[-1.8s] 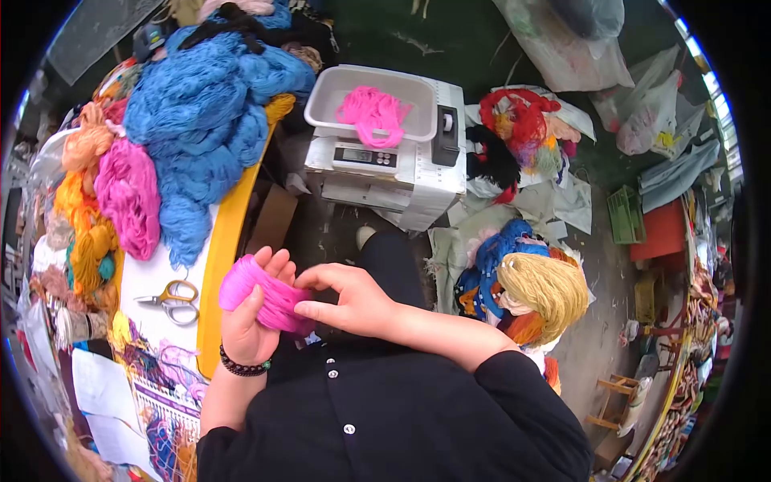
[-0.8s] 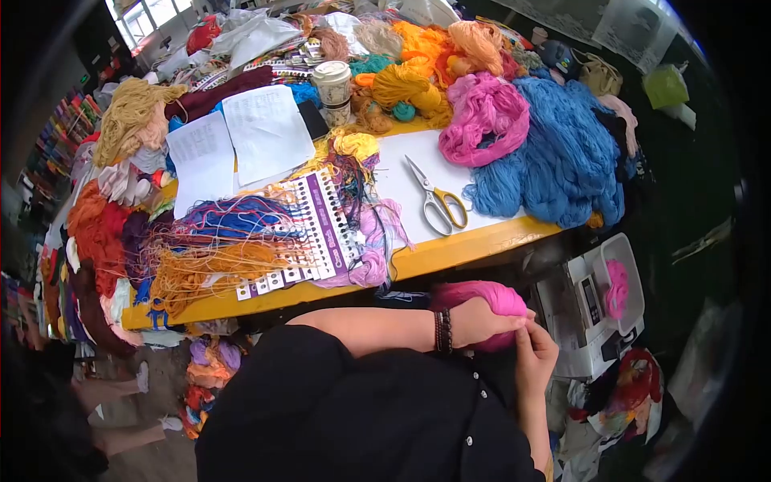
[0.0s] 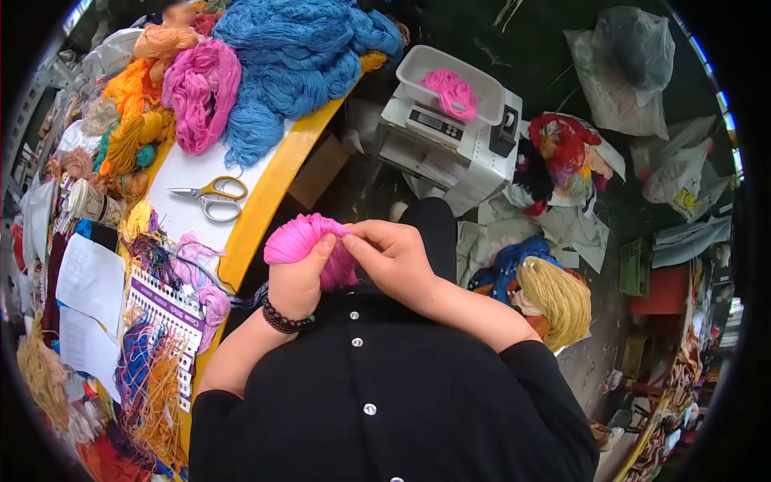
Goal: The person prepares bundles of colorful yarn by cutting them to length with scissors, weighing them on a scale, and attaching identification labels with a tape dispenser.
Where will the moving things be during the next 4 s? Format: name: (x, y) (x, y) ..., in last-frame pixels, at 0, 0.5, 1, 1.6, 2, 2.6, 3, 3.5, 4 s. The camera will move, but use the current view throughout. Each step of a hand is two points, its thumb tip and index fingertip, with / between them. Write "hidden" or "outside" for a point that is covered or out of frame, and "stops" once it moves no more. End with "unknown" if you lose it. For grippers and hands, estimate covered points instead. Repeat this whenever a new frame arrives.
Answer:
large pink yarn bundle: (308, 243) (318, 222) (253, 242) (262, 218) (327, 228) (326, 222) (334, 192) (354, 179) (358, 203)
left hand: (333, 241)/(340, 233) (222, 192)/(219, 201) (157, 201)/(151, 214) (183, 169)/(199, 154) (292, 192)/(301, 195) (304, 203)/(312, 203) (308, 185)/(324, 185) (376, 189)/(379, 167) (367, 194)/(378, 197)
right hand: (347, 242)/(344, 235) (518, 184)/(509, 191) (670, 234)/(668, 232) (693, 177)/(686, 173) unknown

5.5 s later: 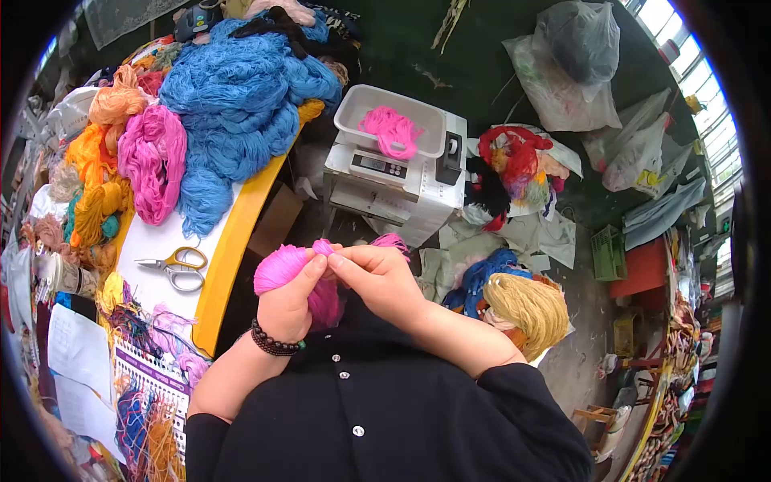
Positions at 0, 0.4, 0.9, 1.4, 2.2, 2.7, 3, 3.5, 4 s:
large pink yarn bundle: (295, 275) (298, 276) (299, 277) (303, 290) (208, 286) (234, 284) (253, 282) (289, 277) (305, 253)
left hand: (318, 259)/(331, 247) (319, 258)/(328, 252) (329, 266)/(333, 260) (263, 251)/(272, 274) (114, 233)/(115, 236) unknown
right hand: (335, 261)/(322, 259) (340, 259)/(326, 264) (342, 264)/(334, 267) (439, 215)/(437, 228) (641, 183)/(635, 183) unknown

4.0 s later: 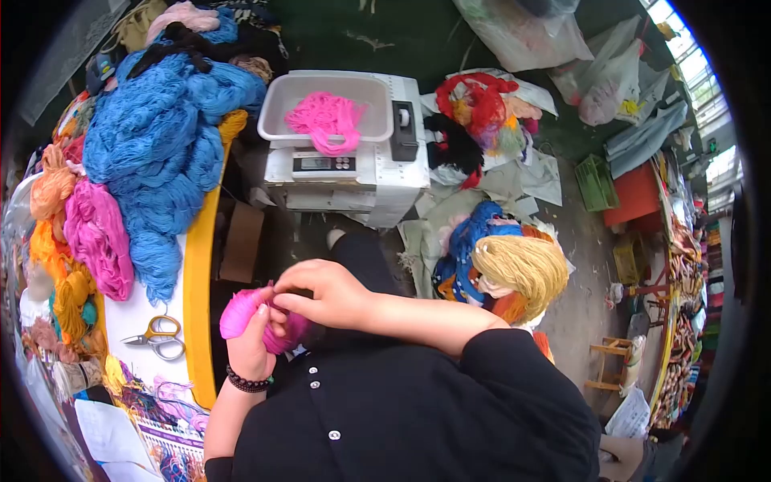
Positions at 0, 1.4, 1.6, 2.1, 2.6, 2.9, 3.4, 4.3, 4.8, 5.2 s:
large pink yarn bundle: (255, 317) (261, 318) (261, 321) (230, 358) (225, 373) (223, 379) (224, 383) (196, 380) (178, 417) (236, 404)
small pink yarn bundle: (325, 119) (325, 119) (321, 115) (355, 91) (273, 306) (271, 322) (274, 320) (338, 319) (366, 295) (289, 390)
small white label: hidden (359, 136) (312, 123) (274, 187) (219, 314) (228, 329) (238, 323) (326, 287) (349, 251) (207, 388)
left hand: (261, 308)/(269, 294) (241, 311)/(249, 308) (240, 309)/(251, 307) (174, 349)/(194, 323) (236, 356)/(252, 344) (232, 361)/(237, 352) (237, 362)/(243, 352) (99, 376)/(96, 352) (90, 447)/(63, 397) (255, 417)/(285, 353)
right hand: (285, 301)/(284, 292) (369, 163)/(366, 138) (338, 152)/(316, 125) unknown

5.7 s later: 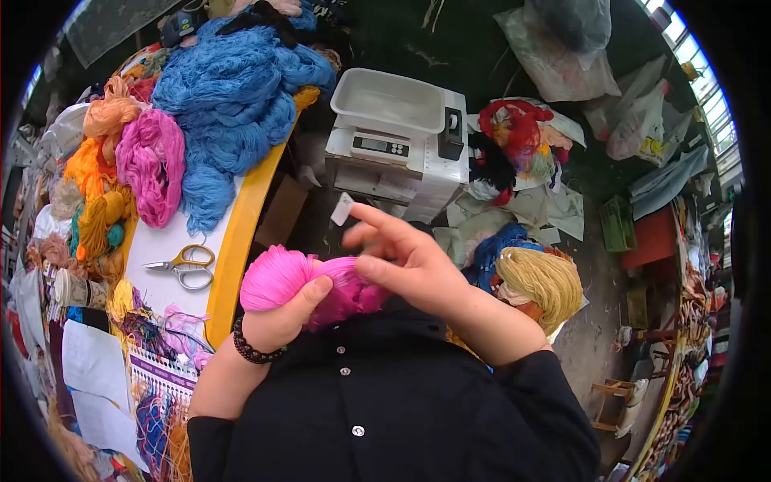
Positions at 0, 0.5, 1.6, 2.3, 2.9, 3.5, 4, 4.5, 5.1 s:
large pink yarn bundle: (283, 280) (287, 282) (283, 282) (309, 279) (299, 275) (315, 290) (320, 292) (322, 310) (292, 297)
small pink yarn bundle: (346, 284) (338, 275) (347, 291) (345, 304) (352, 278) (366, 298) (366, 321) (419, 306) (470, 311)
small white label: (342, 208) (344, 262) (349, 303) (347, 280) (347, 269) (364, 292) (363, 305) (347, 296) (433, 310)
left hand: (326, 283)/(334, 280) (333, 283)/(339, 276) (334, 283)/(334, 288) (337, 280)/(344, 293) (336, 275)/(340, 277) (355, 295)/(357, 289) (345, 300)/(348, 294) (338, 300)/(340, 292) (280, 266)/(291, 258)
right hand: (364, 266)/(356, 210) (355, 280)/(348, 254) (365, 292)/(351, 265) (356, 281)/(353, 275) (355, 272)/(353, 262) (361, 274)/(358, 285) (379, 309)/(378, 320) (442, 318)/(443, 290) (549, 311)/(552, 303)

